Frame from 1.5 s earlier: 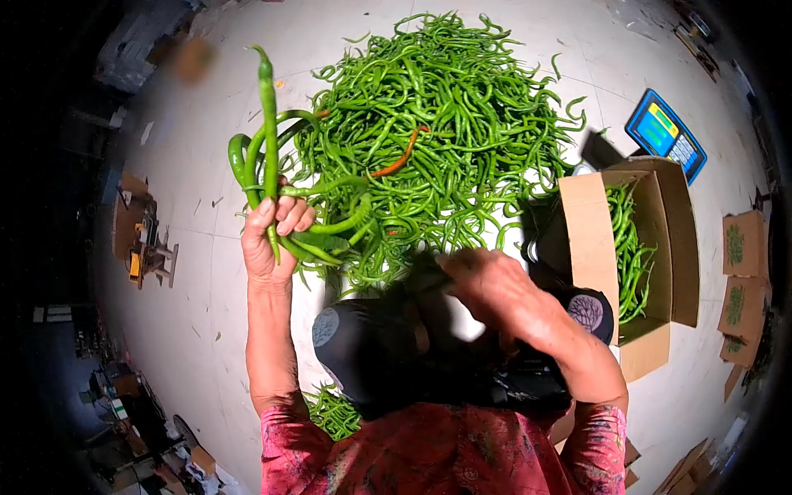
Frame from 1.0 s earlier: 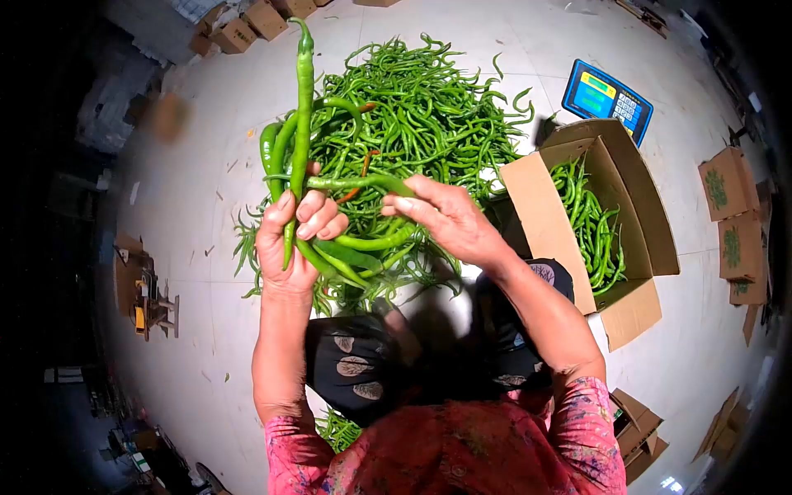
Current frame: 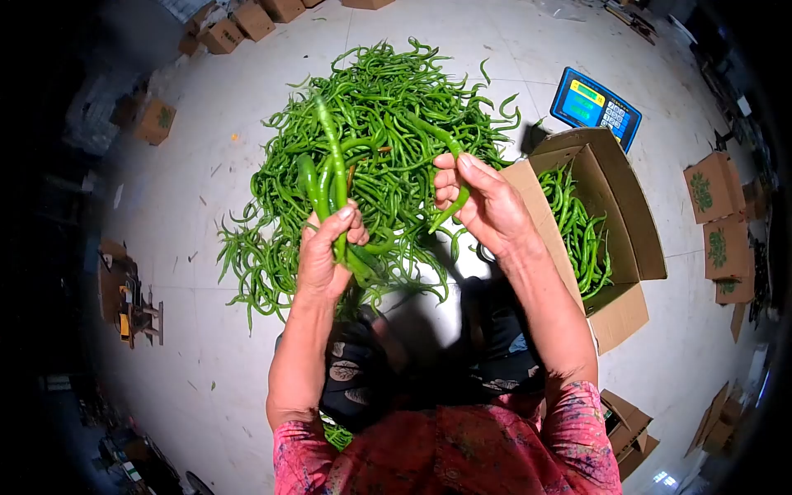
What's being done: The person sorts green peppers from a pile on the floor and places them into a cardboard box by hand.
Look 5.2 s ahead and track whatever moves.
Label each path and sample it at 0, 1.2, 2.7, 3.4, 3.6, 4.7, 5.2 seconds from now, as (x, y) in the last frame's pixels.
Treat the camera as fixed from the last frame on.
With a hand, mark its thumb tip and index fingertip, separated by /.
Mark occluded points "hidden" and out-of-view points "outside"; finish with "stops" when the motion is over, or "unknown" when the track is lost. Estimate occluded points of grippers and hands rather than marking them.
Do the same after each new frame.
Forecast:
bunch of green peppers: (332, 198) (347, 204) (306, 212) (351, 221) (350, 221) (412, 216) (375, 227)
left hand: (347, 210)/(352, 204) (351, 208)/(373, 198) (305, 202)/(323, 187) (344, 197)/(359, 185) (349, 201)/(367, 190) (281, 185)/(306, 172) (307, 189)/(328, 174)
right hand: (465, 158)/(440, 162) (466, 165)/(445, 167) (440, 174)/(430, 174) (416, 196)/(409, 191) (417, 189)/(413, 189) (398, 212)/(391, 199) (367, 249)/(354, 221)

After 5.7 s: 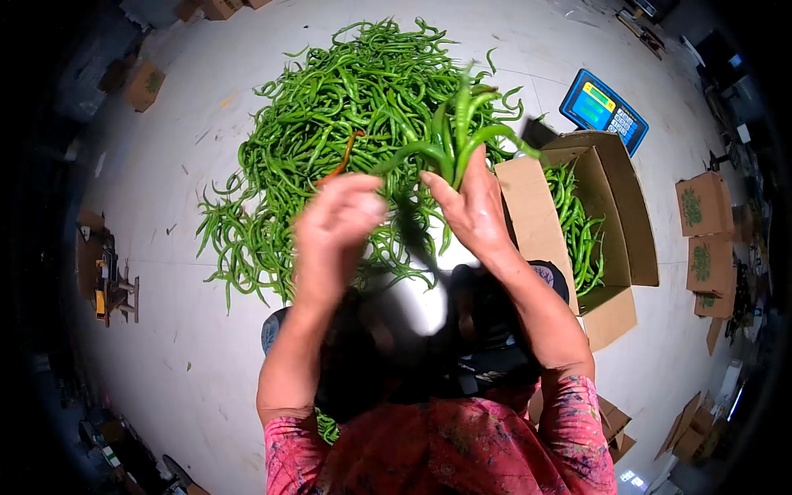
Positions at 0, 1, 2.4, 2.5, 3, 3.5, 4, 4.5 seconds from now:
bunch of green peppers: (455, 155) (365, 195) (398, 206) (398, 206) (378, 209) (352, 200) (397, 198) (399, 196)
left hand: (367, 206)/(364, 173) (372, 184)/(384, 147) (384, 165)/(386, 156) (380, 165)/(382, 158) (382, 172)/(376, 163) (365, 173)/(363, 160) (402, 182)/(400, 165) (413, 178)/(406, 166)
right hand: (430, 179)/(453, 152) (437, 179)/(429, 173) (413, 189)/(404, 181) (413, 188)/(403, 187) (417, 190)/(422, 194) (425, 185)/(434, 191) (402, 212)/(401, 181) (420, 207)/(416, 191)

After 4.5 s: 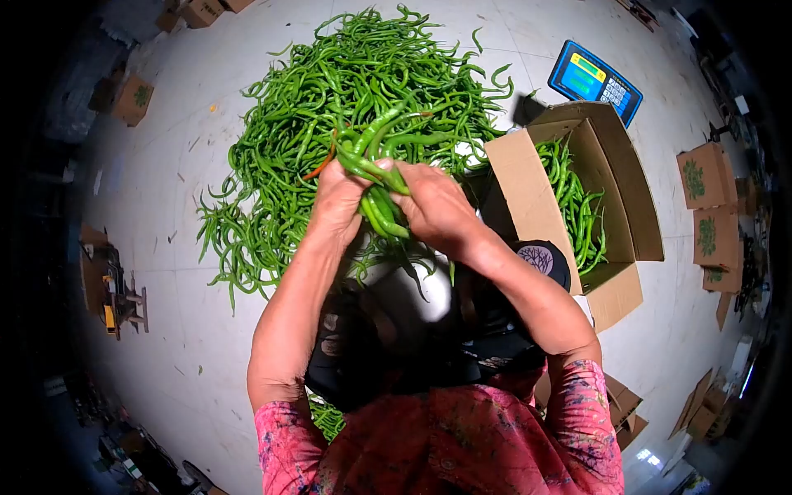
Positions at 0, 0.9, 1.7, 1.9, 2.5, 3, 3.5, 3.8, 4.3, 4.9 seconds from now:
bunch of green peppers: (377, 183) (411, 163) (646, 168) (589, 167) (563, 170) stops
left hand: (388, 163)/(383, 152) (390, 159)/(385, 135) (601, 183)/(585, 167) (510, 201)/(500, 186) (461, 224)/(458, 209) (467, 232)/(463, 215) (455, 236)/(458, 218) (339, 164)/(345, 150) (303, 300)/(305, 294) (280, 273)/(279, 271)
right hand: (399, 192)/(395, 176) (404, 219)/(389, 157) (635, 175)/(632, 151) (591, 180)/(595, 160) (558, 197)/(577, 184) (584, 203)/(599, 182) (581, 191)/(603, 175) (585, 177)/(590, 160) (407, 305)/(378, 283) (407, 280)/(387, 261)

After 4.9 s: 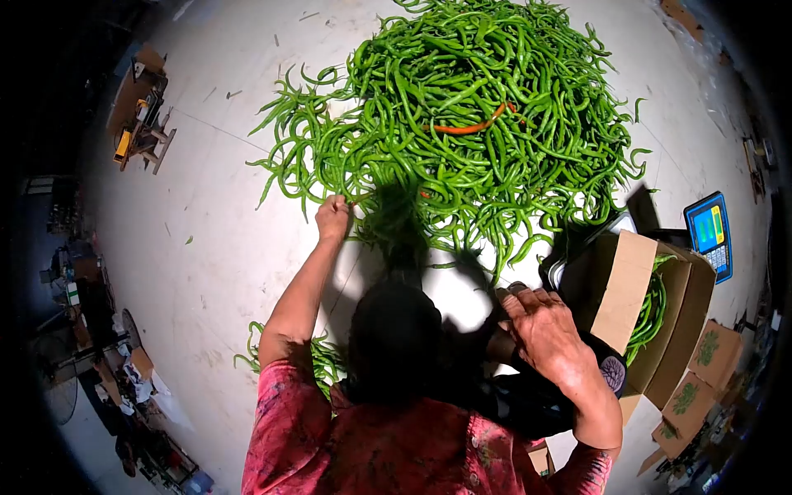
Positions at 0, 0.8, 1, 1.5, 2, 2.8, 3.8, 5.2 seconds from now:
bunch of green peppers: (324, 167) (314, 149) (315, 149) (320, 145) (321, 143) (309, 128) (517, 161) (527, 219)
small bunch of long green peppers: hidden hidden hidden hidden hidden hidden (646, 155) (628, 293)
left hand: (343, 204)/(342, 201) (327, 156)/(312, 160) (334, 155)/(312, 159) (337, 148)/(312, 152) (334, 149)/(314, 152) (312, 130)/(311, 118) (529, 112)/(517, 121) (568, 204)/(548, 157)
right hand: (515, 328)/(508, 298) (508, 306)/(496, 271) (512, 303)/(495, 267) (512, 306)/(496, 267) (507, 298)/(496, 269) (520, 330)/(508, 291) (555, 334)/(560, 301) (601, 277)/(609, 252)

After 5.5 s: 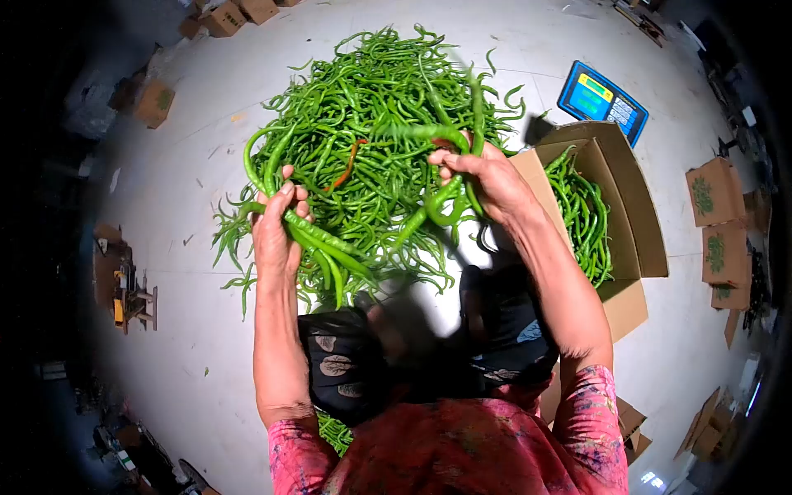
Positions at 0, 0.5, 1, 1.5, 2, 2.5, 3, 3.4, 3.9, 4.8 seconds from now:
bunch of green peppers: (291, 220) (300, 223) (322, 224) (327, 231) (315, 226) (342, 230) (348, 239) (359, 239) (346, 237) (385, 237)
small bunch of long green peppers: (455, 167) (485, 159) (500, 152) (470, 160) (481, 154) (611, 215) (581, 224) stops
left hand: (287, 185)/(290, 169) (303, 200)/(314, 167) (334, 206)/(343, 177) (342, 213)/(351, 185) (321, 206)/(340, 178) (340, 205)/(359, 183) (343, 212)/(383, 190) (363, 219)/(393, 187) (328, 184)/(353, 166) (345, 180)/(358, 163)
right hand: (449, 159)/(436, 142) (475, 137)/(446, 127) (478, 134)/(480, 134) (473, 129)/(460, 132) (494, 124)/(475, 118) (604, 215)/(612, 196) (449, 209)/(446, 169) (431, 162)/(422, 170) (415, 188)/(416, 183) (367, 247)/(367, 231)

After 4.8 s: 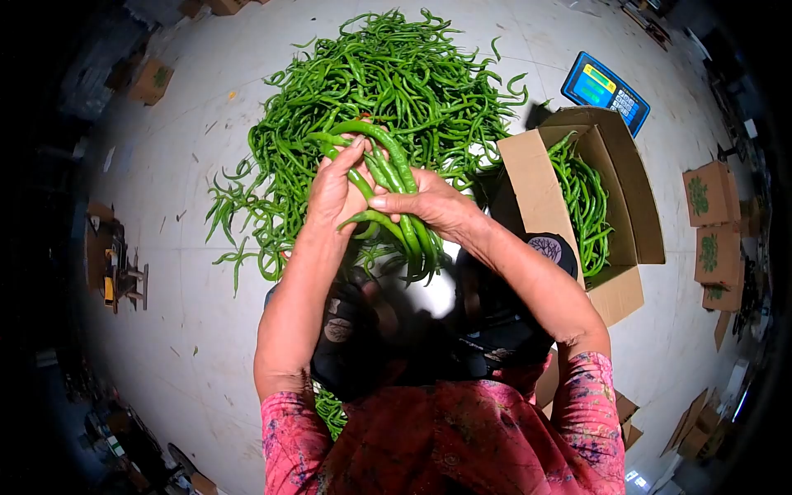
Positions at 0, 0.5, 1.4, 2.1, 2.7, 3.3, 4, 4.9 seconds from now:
bunch of green peppers: (394, 198) (399, 184) (441, 172) (428, 179) (466, 162) (459, 144) (417, 120) (412, 169)
small bunch of curved green peppers: hidden (347, 180) (360, 196) (399, 193) (326, 135) (629, 206) (594, 198) (594, 198)
left hand: (356, 139)/(369, 125) (344, 133)/(357, 130) (362, 153)/(376, 144) (421, 187)/(426, 168) (325, 123)/(338, 93) (629, 192)/(611, 177) (445, 125)/(438, 114) (407, 137)/(415, 120)
right hand: (376, 204)/(375, 191) (380, 206)/(388, 202) (422, 159)/(416, 154) (407, 163)/(407, 158) (445, 144)/(445, 134) (440, 151)/(445, 153) (434, 161)/(446, 124) (422, 182)/(420, 190)

